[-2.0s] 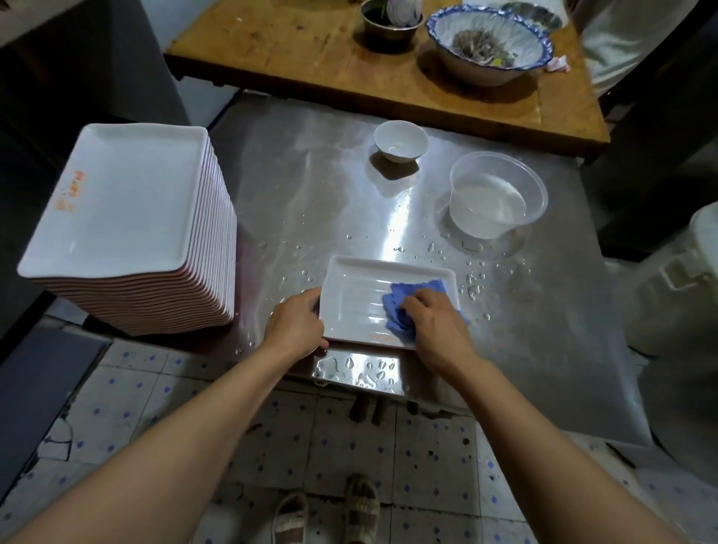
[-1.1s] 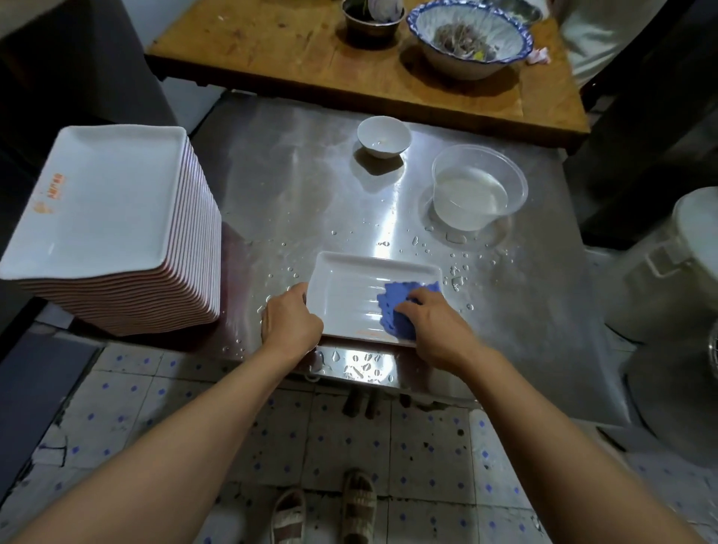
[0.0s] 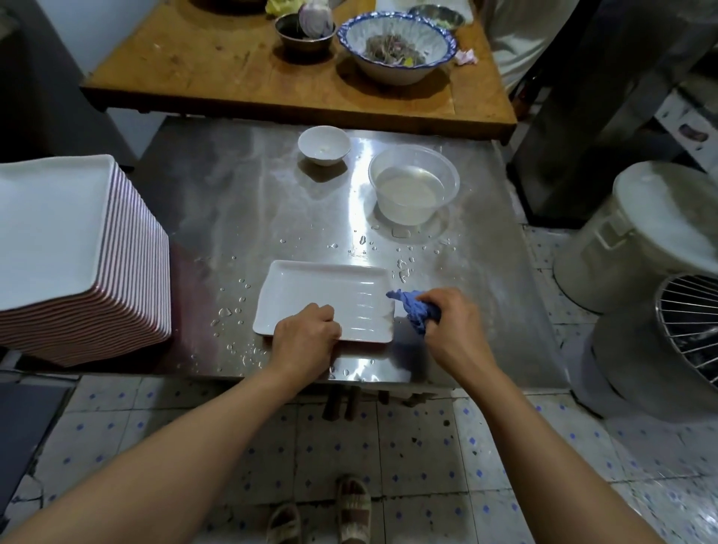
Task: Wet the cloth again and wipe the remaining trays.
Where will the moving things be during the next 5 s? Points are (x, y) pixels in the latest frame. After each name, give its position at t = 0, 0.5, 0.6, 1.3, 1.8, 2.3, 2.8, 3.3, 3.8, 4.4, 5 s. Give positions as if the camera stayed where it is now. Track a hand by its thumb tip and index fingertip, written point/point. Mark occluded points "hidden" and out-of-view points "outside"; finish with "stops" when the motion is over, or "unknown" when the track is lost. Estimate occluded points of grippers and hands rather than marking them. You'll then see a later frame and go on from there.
blue cloth: (416, 308) (433, 276) (429, 260) (126, 34) (246, 62) (305, 131) (246, 94) (249, 53) (248, 126) (17, 102) (208, 130)
white rectangular tray with red underside: (325, 301) (306, 268) (302, 250) (204, 241) (205, 181) (242, 163) (214, 196) (164, 159) (185, 153) (178, 154) (77, 187)
left hand: (320, 357)/(328, 352) (316, 265)/(315, 255) (300, 247)/(298, 242) (117, 165)/(116, 146) (70, 129)/(60, 103) (112, 106)/(29, 34) (115, 155)/(134, 29) outside (58, 113)/(76, 106) outside/(51, 118) outside
right hand: (435, 318)/(421, 317) (439, 285)/(430, 264) (432, 265)/(426, 248) (136, 76)/(135, 20) (222, 113)/(254, 16) (287, 193)/(302, 89) (260, 160)/(202, 36) (260, 120)/(251, 62) (242, 205)/(237, 122) outside (199, 103)/(203, 143)

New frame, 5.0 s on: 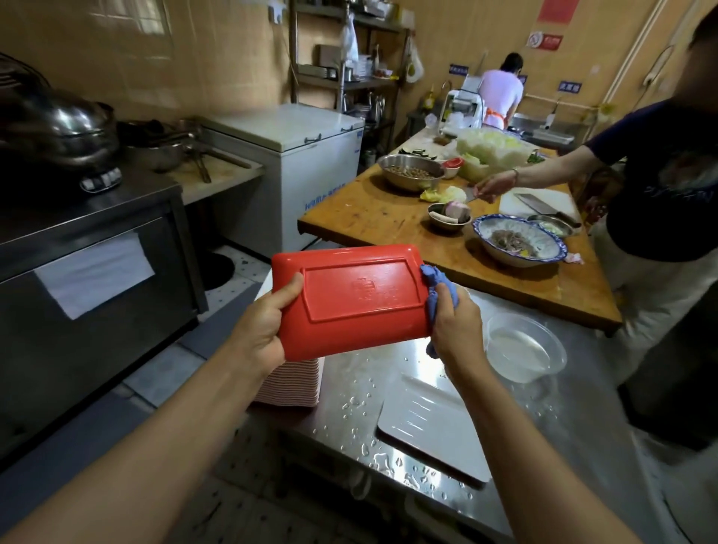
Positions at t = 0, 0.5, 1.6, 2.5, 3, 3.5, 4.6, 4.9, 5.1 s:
blue cloth: (438, 295) (393, 307) (414, 347) (483, 417) (474, 413) (402, 391) (432, 432) (409, 424) (458, 436)
white rectangular tray with red underside: (352, 301) (295, 280) (288, 307) stops
left hand: (308, 277)/(317, 278) (297, 288)/(295, 280) (307, 356)/(292, 329) (384, 410)/(382, 406) (378, 412)/(380, 403) (382, 411)/(378, 402) (376, 415)/(388, 410) (383, 418)/(388, 411) (382, 421)/(389, 405)
right hand: (441, 283)/(430, 299) (395, 288)/(392, 296) (419, 331)/(413, 338) (476, 434)/(477, 413) (471, 417)/(468, 409) (411, 398)/(398, 389) (446, 459)/(428, 440) (418, 448)/(402, 424) (464, 452)/(459, 444)

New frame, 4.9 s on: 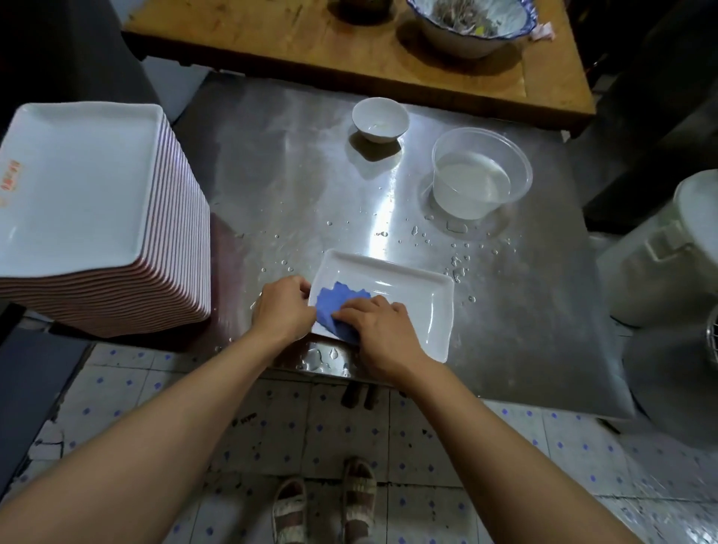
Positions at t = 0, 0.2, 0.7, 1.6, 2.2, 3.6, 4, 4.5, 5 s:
blue cloth: (340, 308) (403, 305) (405, 324) (501, 323) (539, 255) (544, 162) (652, 155) outside outside
white rectangular tray with red underside: (380, 304) (380, 303) (379, 300) (382, 301) (399, 233) (413, 135) (460, 211) (456, 184) (357, 110)
left hand: (308, 307)/(315, 296) (309, 310)/(315, 289) (304, 308)/(305, 291) (369, 361)/(385, 348) (364, 216)/(366, 218) (285, 88)/(290, 63) (405, 123)/outside (358, 123)/outside (264, 97)/(256, 44)
right hand: (356, 334)/(332, 311) (411, 323)/(405, 314) (405, 343)/(399, 325) (500, 335)/(502, 331) (529, 265)/(538, 237) (451, 186)/(534, 59) (538, 234)/(559, 72) (392, 35)/outside (514, 110)/outside

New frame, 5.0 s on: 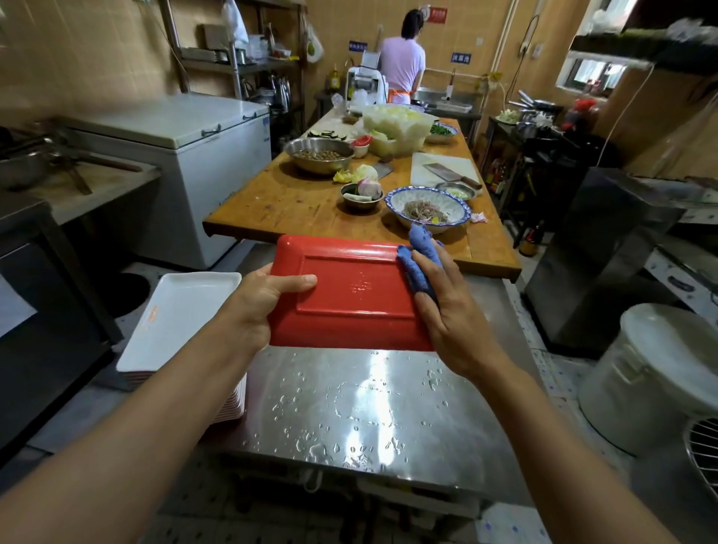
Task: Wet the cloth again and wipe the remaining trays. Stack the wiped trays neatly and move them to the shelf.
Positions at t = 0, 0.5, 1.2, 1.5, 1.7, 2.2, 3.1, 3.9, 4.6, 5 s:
blue cloth: (418, 261) (372, 293) (392, 286) (422, 339) (449, 365) (451, 442) (440, 430) stops
white rectangular tray with red underside: (353, 294) (357, 286) (333, 318) (340, 325) (338, 328) (347, 364) (247, 316) (185, 314) (190, 317) (190, 317)
left hand: (317, 284)/(315, 265) (328, 270)/(336, 280) (296, 297)/(302, 295) (294, 301)/(303, 307) (297, 308)/(306, 311) (315, 343)/(318, 344) (240, 361)/(251, 355) (135, 329)/(131, 309) (126, 315)/(150, 322) (132, 314)/(169, 312)
right hand: (416, 288)/(408, 244) (357, 324)/(353, 279) (389, 298)/(395, 269) (424, 326)/(416, 327) (444, 358)/(453, 347) (446, 428)/(445, 418) (295, 292)/(293, 315) (229, 315)/(227, 309) (242, 309)/(247, 322) (224, 305)/(210, 320)

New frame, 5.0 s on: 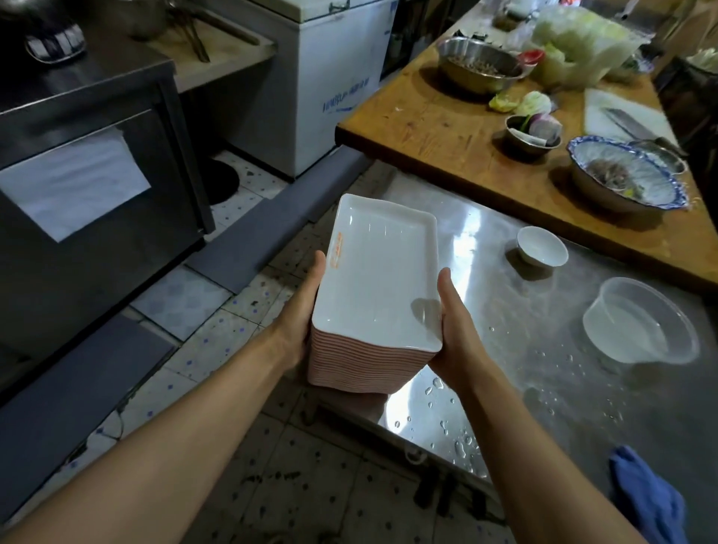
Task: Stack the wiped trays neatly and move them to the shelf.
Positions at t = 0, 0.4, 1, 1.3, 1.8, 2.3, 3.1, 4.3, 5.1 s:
white rectangular tray with red underside: (380, 270) (380, 270) (354, 294) (355, 297) (356, 299) (367, 255) outside outside outside
stack of red and white trays: (377, 296) (377, 296) (351, 313) (351, 315) (353, 315) (365, 275) outside outside outside
left hand: (320, 250)/(372, 264) (322, 251)/(369, 263) (295, 271)/(343, 286) (305, 274)/(341, 290) (316, 325)/(330, 291) (313, 288)/(314, 218) outside outside outside
right hand: (439, 271)/(395, 278) (428, 274)/(396, 275) (394, 308)/(377, 294) (386, 316)/(381, 296) (383, 348)/(378, 299) (397, 325)/(396, 275) outside outside outside

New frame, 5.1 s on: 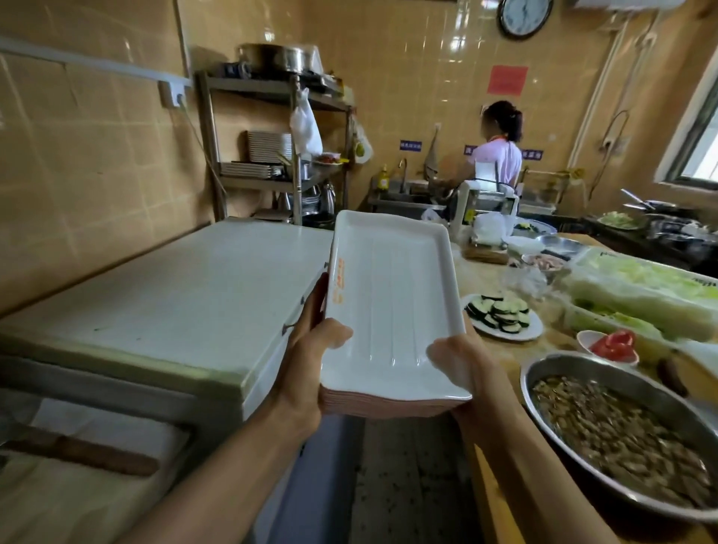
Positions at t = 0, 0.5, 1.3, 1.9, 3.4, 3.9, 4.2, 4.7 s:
white rectangular tray with red underside: (395, 305) (399, 218) (384, 178) (379, 163) (342, 148) (322, 145) (310, 143) (306, 143)
stack of red and white trays: (395, 317) (399, 223) (384, 180) (380, 165) (343, 150) (324, 148) (313, 147) (309, 148)
left hand: (352, 333)/(351, 273) (378, 227)/(374, 201) (372, 182)/(368, 170) (373, 168)/(370, 158) (339, 152)/(336, 146) (321, 147)/(315, 142) (307, 146)/(304, 143) (310, 145)/(301, 145)
right hand: (427, 349)/(430, 329) (418, 244)/(412, 227) (393, 190)/(392, 183) (388, 170)/(385, 163) (349, 154)/(344, 146) (330, 148)/(322, 144) (320, 145)/(312, 144) (310, 147)/(308, 147)

